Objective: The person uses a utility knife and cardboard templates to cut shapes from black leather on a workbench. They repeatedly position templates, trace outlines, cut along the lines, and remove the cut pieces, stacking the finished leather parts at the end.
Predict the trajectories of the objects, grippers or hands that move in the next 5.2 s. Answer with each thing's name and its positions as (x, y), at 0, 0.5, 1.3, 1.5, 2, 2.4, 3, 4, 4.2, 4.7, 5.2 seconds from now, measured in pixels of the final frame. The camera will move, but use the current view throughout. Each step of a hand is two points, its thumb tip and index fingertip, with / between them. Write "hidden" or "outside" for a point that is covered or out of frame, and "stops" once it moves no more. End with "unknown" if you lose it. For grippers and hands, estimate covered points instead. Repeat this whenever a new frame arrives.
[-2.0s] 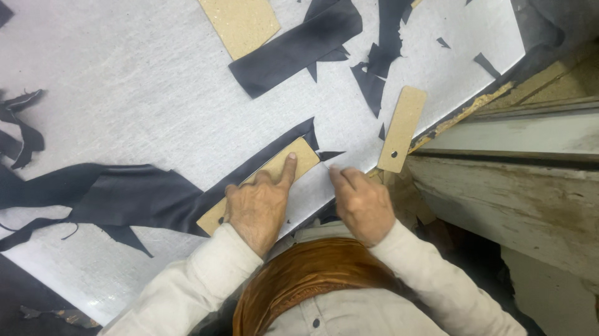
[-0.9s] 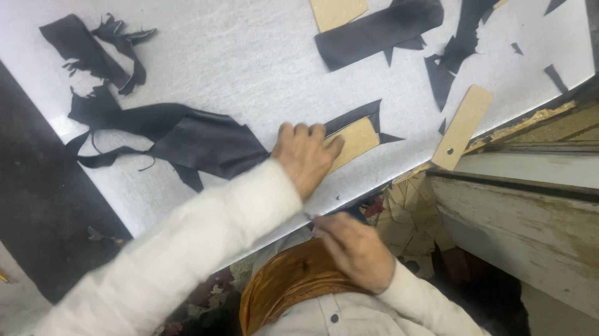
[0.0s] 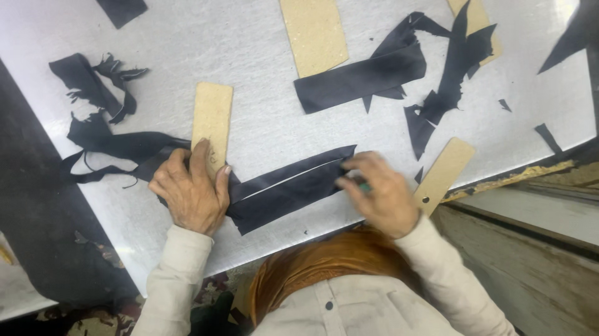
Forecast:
teal utility knife: (361, 185) (386, 214) (468, 158) (375, 190) (326, 178) (329, 152) (428, 115) (434, 199) (431, 201) (424, 206) (367, 181)
cardboard template with handwriting: (211, 135) (210, 138) (203, 138) (210, 149) (83, 218) stops
short cardboard template with hole: (443, 175) (443, 175) (443, 175) (443, 175) (443, 175) (443, 175) (443, 175) (443, 175) (456, 172) (361, 177) (297, 177)
large irregular black leather remnant: (145, 154) (145, 154) (145, 154) (145, 154) (171, 183) (195, 191) (284, 175) (284, 163) (290, 151) (249, 152) (249, 152)
long black leather rectangle: (288, 198) (336, 228) (379, 74) stops
left hand: (228, 169)/(204, 145) (231, 184)/(202, 152) (259, 137)/(217, 102) (230, 175)/(182, 155) (189, 199)/(135, 189) (190, 165)/(162, 157) (272, 191)/(262, 178) (374, 219)/(350, 158) (350, 213)/(321, 154) (263, 201)/(262, 185) (273, 210)/(255, 183)
right hand: (338, 182)/(345, 164) (361, 220)/(359, 207) (379, 130)/(383, 102) (302, 193)/(302, 166) (308, 182)/(309, 170) (303, 155)/(302, 150) (414, 114)/(419, 95) (415, 180)/(431, 170) (435, 197)/(480, 187) (400, 196)/(395, 183) (356, 170)/(345, 156)

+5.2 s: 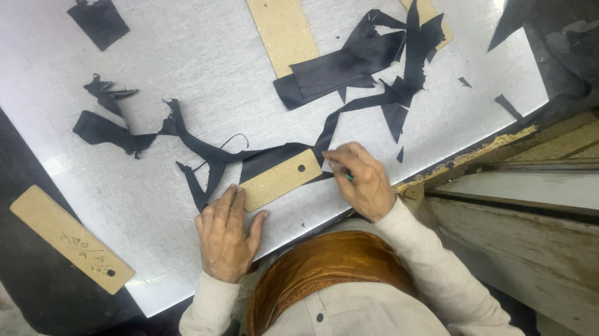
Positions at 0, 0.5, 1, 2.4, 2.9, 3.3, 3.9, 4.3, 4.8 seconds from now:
teal utility knife: (346, 175) (343, 196) (369, 174) hidden hidden (336, 154) (354, 218) (323, 231) (334, 226)
short cardboard template with hole: (280, 180) (279, 177) (279, 181) (292, 172) (281, 186) (271, 189) (309, 167) (311, 164) (311, 161)
left hand: (263, 215)/(242, 191) (257, 208)/(244, 192) (247, 216)/(241, 201) (274, 190)/(298, 161) (336, 227)/(303, 189) (347, 227)/(303, 186) (292, 170)/(318, 156) (301, 156)/(336, 147) (295, 160)/(327, 146)
right hand: (335, 166)/(322, 153) (341, 195)/(325, 168) (363, 182)/(358, 158) (329, 165)/(324, 150) (293, 182)/(283, 173) (295, 175)/(282, 165) (343, 216)/(344, 205) (312, 225)/(312, 213) (264, 207)/(262, 197)

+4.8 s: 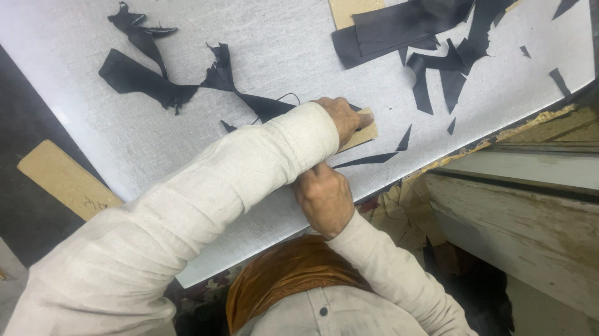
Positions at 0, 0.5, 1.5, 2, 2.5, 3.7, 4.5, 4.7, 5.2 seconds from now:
teal utility knife: (379, 203) (389, 199) (393, 136) (387, 166) (393, 160) hidden (360, 16) (347, 25) (484, 142)
short cardboard template with hole: (351, 133) (346, 156) (320, 200) stops
large cardboard template: (354, 10) (354, 10) (354, 10) (354, 10) (354, 10) (354, 10) outside outside (426, 20)
large irregular black leather remnant: (257, 105) (257, 105) (257, 105) (257, 105) (257, 105) (257, 105) (257, 105) (257, 105) (256, 134)
long black leather rectangle: (398, 25) (398, 25) (398, 25) (454, 31) (432, 42) hidden hidden hidden hidden
short black leather rectangle: hidden hidden (340, 153) (409, 58) (414, 50) hidden hidden hidden hidden
wide black leather rectangle: (362, 46) (362, 46) (362, 46) (426, 51) (421, 50) hidden hidden hidden hidden
left hand: (339, 131)/(373, 120) (340, 166)/(367, 146) (349, 154)/(347, 135) (423, 52)/(420, 41) (406, 62)/(392, 63) outside (311, 240)/(272, 168) (145, 126)/(51, 97) (255, 155)/(234, 130)
right hand: (302, 177)/(302, 166) (376, 202)/(377, 184) (359, 142)/(357, 119) (372, 159)/(373, 149) (377, 153)/(377, 150) unknown

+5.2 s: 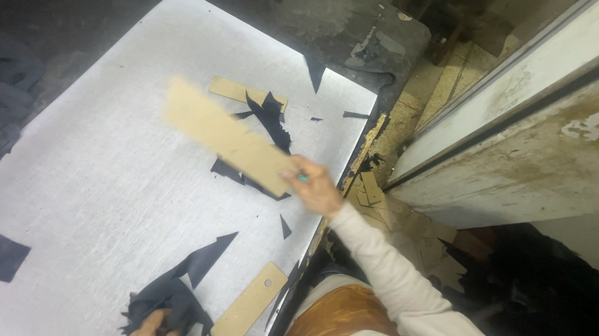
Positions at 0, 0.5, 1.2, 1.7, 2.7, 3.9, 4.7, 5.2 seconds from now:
teal utility knife: (302, 177) (444, 160) (373, 135) (295, 229) (244, 121) (251, 170) (289, 201) (287, 195)
short cardboard template with hole: (249, 302) (249, 302) (249, 302) (249, 302) (249, 302) outside outside (212, 294)
large cardboard template: (232, 138) (434, 97) (306, 55) stops
narrow cardboard template with hole: (247, 94) (247, 94) (247, 94) (247, 94) (217, 132) (219, 175) (255, 202) (253, 197)
large irregular black leather remnant: (170, 294) (168, 306) (164, 324) (164, 324) (164, 324) (285, 331) outside outside
long thin black leather strip: (356, 115) (356, 115) (357, 137) (316, 158) hidden (38, 331) stops
small square black leather scrap: (11, 258) (11, 258) (11, 258) (11, 258) (11, 258) (11, 258) outside (221, 222)
jagged black leather scrap: (271, 121) (263, 138) (276, 166) (276, 166) (276, 166) (275, 291) (292, 302) (292, 302)
left hand: (179, 309)/(152, 305) (290, 181)/(263, 160) (268, 227)/(263, 226) (274, 263)/(249, 245) unknown
right hand: (283, 174)/(280, 167) (439, 131)/(442, 127) (356, 137)/(359, 123) (280, 234)/(280, 230) (232, 143)/(242, 109) (241, 185)/(233, 175) (274, 206)/(273, 199) (271, 203)/(270, 194)

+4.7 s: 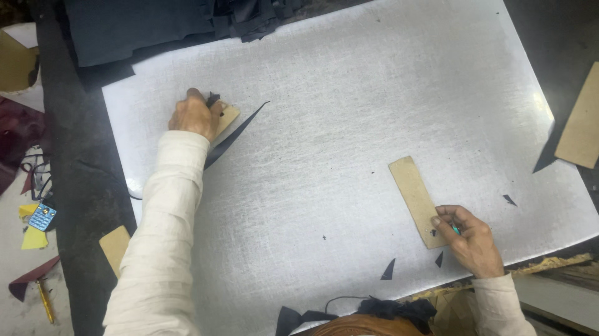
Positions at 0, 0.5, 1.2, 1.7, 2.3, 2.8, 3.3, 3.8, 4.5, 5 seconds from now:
teal utility knife: (454, 229) (451, 222) (407, 293) (476, 270) (586, 163) (461, 136) hidden hidden hidden (484, 158)
short cardboard template with hole: (221, 117) (350, 240) (257, 290) (423, 242) (487, 212) stops
narrow cardboard template with hole: (417, 202) (417, 196) (357, 308) (419, 206) (465, 185) stops
stack of black leather pieces: (178, 23) (178, 23) (178, 23) (178, 23) (178, 23) (178, 23) (178, 23) outside outside outside
small square black leather scrap: (212, 101) (375, 192) hidden hidden hidden hidden hidden hidden hidden hidden
triangular black leather scrap: (548, 151) (548, 151) (548, 151) (548, 151) (578, 141) (396, 230) (387, 203) stops
left hand: (223, 107)/(204, 108) (357, 227)/(346, 221) (253, 286)/(241, 274) (409, 217)/(401, 206) (353, 273)/(343, 247) (370, 252)/(359, 226) (310, 180)/(297, 164) (309, 185)/(296, 178) (310, 182)/(297, 176) (301, 163)/(289, 152)
right hand: (436, 220)/(436, 213) (434, 215)/(435, 207) (391, 281)/(383, 279) (428, 261)/(426, 245) (550, 159)/(562, 156) (424, 171)/(443, 136) (317, 27)/(343, 13) outside outside (339, 47)/(339, 53)

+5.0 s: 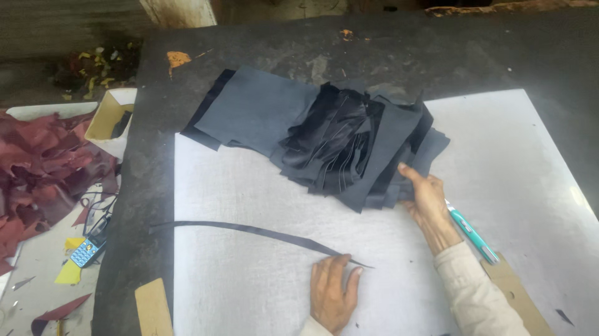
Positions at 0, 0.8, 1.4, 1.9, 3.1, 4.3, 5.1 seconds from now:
stack of black leather pieces: (314, 135) (362, 226) (359, 239) (360, 231) (344, 224) (350, 231) (374, 280)
left hand: (356, 270)/(346, 258) (407, 262)/(370, 214) (450, 297)/(404, 239) (329, 197)/(291, 164) outside/(392, 254) (401, 334)/(360, 248) outside/(373, 318)
right hand: (400, 165)/(398, 166) (453, 334)/(441, 333) outside/(454, 327) (462, 333)/(458, 319) (455, 313)/(444, 301) (406, 303)/(383, 272) outside/(385, 305)

